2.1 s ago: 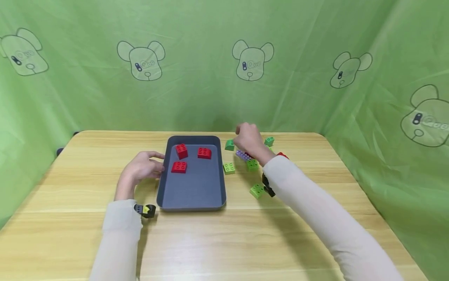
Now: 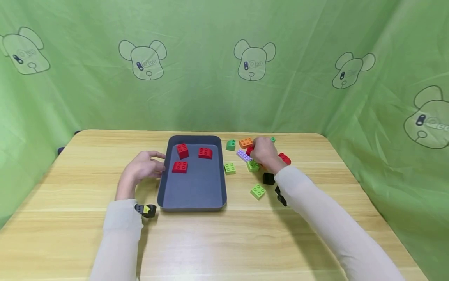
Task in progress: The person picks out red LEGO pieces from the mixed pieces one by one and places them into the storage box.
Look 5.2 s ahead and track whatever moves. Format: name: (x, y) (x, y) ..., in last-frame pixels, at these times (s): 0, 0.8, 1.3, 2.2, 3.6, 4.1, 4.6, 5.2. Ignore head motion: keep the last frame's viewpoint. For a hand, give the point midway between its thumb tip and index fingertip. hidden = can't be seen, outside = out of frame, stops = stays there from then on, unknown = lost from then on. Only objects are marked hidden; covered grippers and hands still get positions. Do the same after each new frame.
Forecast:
long red brick: (250, 151) (248, 144) (241, 142) (211, 147) (202, 163) (202, 163) (201, 163) (205, 167)
right hand: (264, 150) (262, 147) (253, 144) (225, 151) (215, 166) (215, 166) (215, 166) (218, 157)

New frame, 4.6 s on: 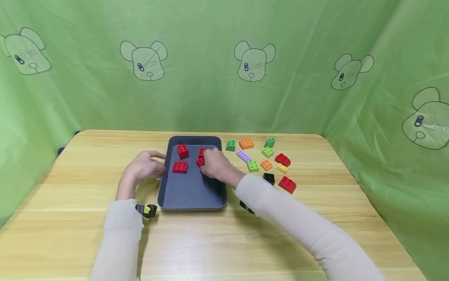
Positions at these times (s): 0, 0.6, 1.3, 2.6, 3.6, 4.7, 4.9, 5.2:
red rounded brick: (283, 159) (283, 159) (283, 159) (282, 160) (282, 159) (247, 145) (236, 146) (218, 151)
right hand: (215, 166) (218, 157) (256, 140) (293, 155) (293, 158) (258, 145) (246, 147) (228, 152)

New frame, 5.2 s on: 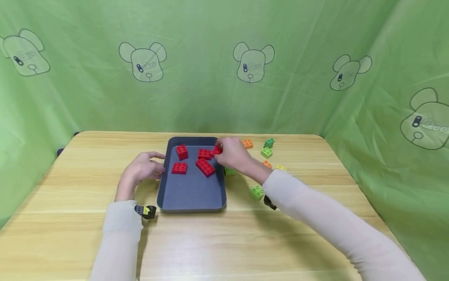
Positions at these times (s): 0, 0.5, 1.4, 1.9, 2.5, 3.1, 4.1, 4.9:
red rounded brick: (217, 151) (188, 167) (178, 182) (178, 183) (177, 183) (177, 183) (181, 184) (181, 184)
right hand: (227, 152) (199, 168) (190, 182) (190, 183) (188, 183) (188, 181) (233, 152) (273, 156)

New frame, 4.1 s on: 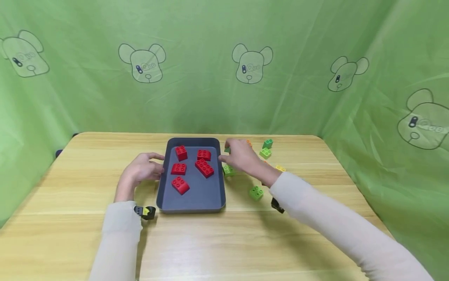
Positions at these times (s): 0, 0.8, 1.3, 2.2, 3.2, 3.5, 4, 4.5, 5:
red sloped brick: (285, 185) (285, 185) (285, 185) (284, 185) (283, 180) (280, 168) (263, 160) (237, 158) (216, 165)
right hand: (232, 153) (272, 156) (283, 164) (294, 184) (294, 181) (289, 169) (272, 160) (248, 160) (226, 165)

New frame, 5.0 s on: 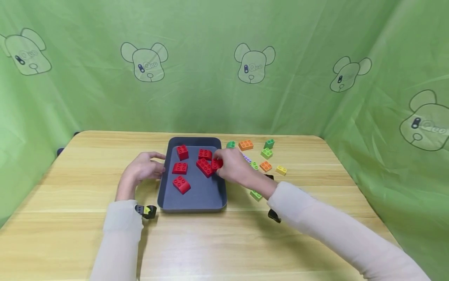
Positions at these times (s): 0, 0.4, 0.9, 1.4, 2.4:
red sloped brick: (217, 165) (207, 176) (202, 184) stops
right hand: (227, 165) (218, 174) (214, 185) stops

